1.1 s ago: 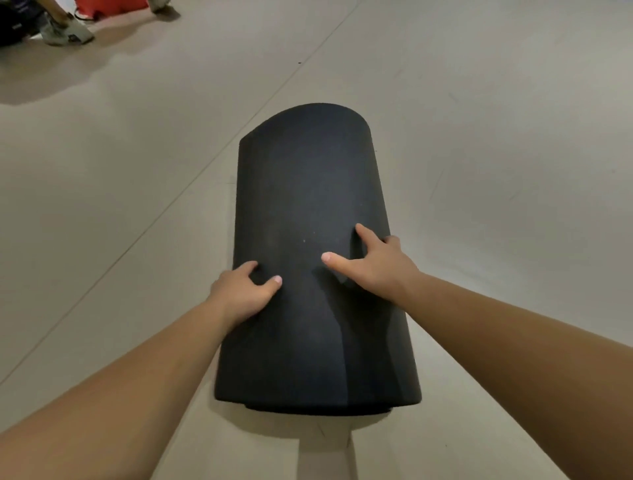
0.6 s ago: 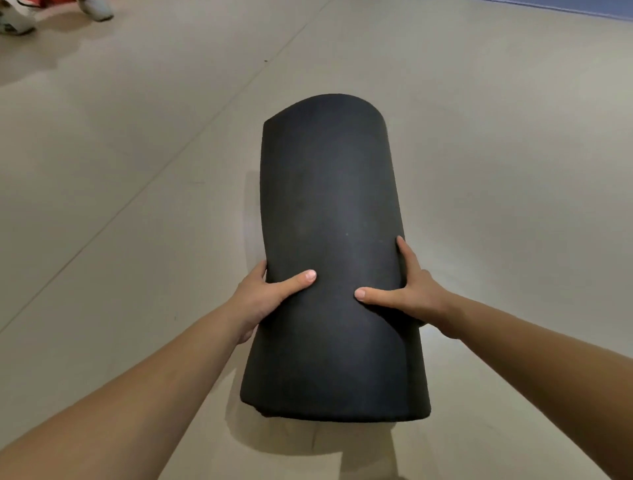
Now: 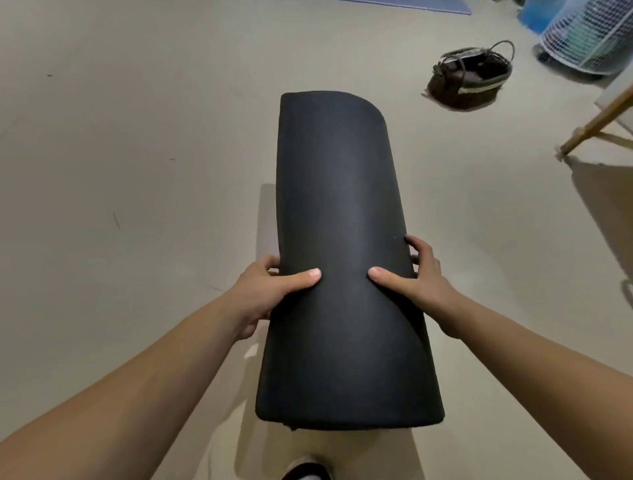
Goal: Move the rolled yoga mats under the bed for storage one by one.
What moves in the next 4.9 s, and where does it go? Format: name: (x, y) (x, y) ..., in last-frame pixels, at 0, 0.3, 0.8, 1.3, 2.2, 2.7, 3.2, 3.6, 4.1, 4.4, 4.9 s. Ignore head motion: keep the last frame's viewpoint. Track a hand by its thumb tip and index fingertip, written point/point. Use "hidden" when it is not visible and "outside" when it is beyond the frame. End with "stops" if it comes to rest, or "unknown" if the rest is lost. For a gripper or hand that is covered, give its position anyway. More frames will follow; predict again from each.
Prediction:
black rolled yoga mat: (344, 257) (424, 253) (466, 268) (563, 310) outside outside outside outside outside outside outside
left hand: (322, 270)/(299, 262) (421, 265)/(412, 259) (484, 295)/(403, 257) (544, 288)/(543, 283) outside/(562, 304) outside outside outside outside outside outside
right hand: (370, 274)/(401, 236) (459, 265)/(458, 233) (485, 301)/(501, 255) (601, 333)/(611, 329) outside outside outside outside outside outside outside

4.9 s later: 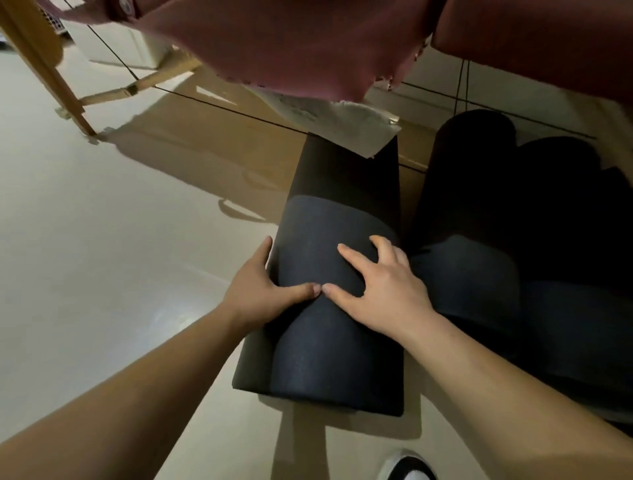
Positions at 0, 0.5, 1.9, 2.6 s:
black rolled yoga mat: (336, 249) (339, 251) (366, 195) (366, 187)
left hand: (321, 284)/(272, 235) (281, 392)/(296, 296) (306, 272)/(321, 248) (310, 258)/(309, 226)
right hand: (324, 282)/(342, 238) (322, 282)/(340, 240) (360, 292)/(362, 238) (364, 273)/(378, 226)

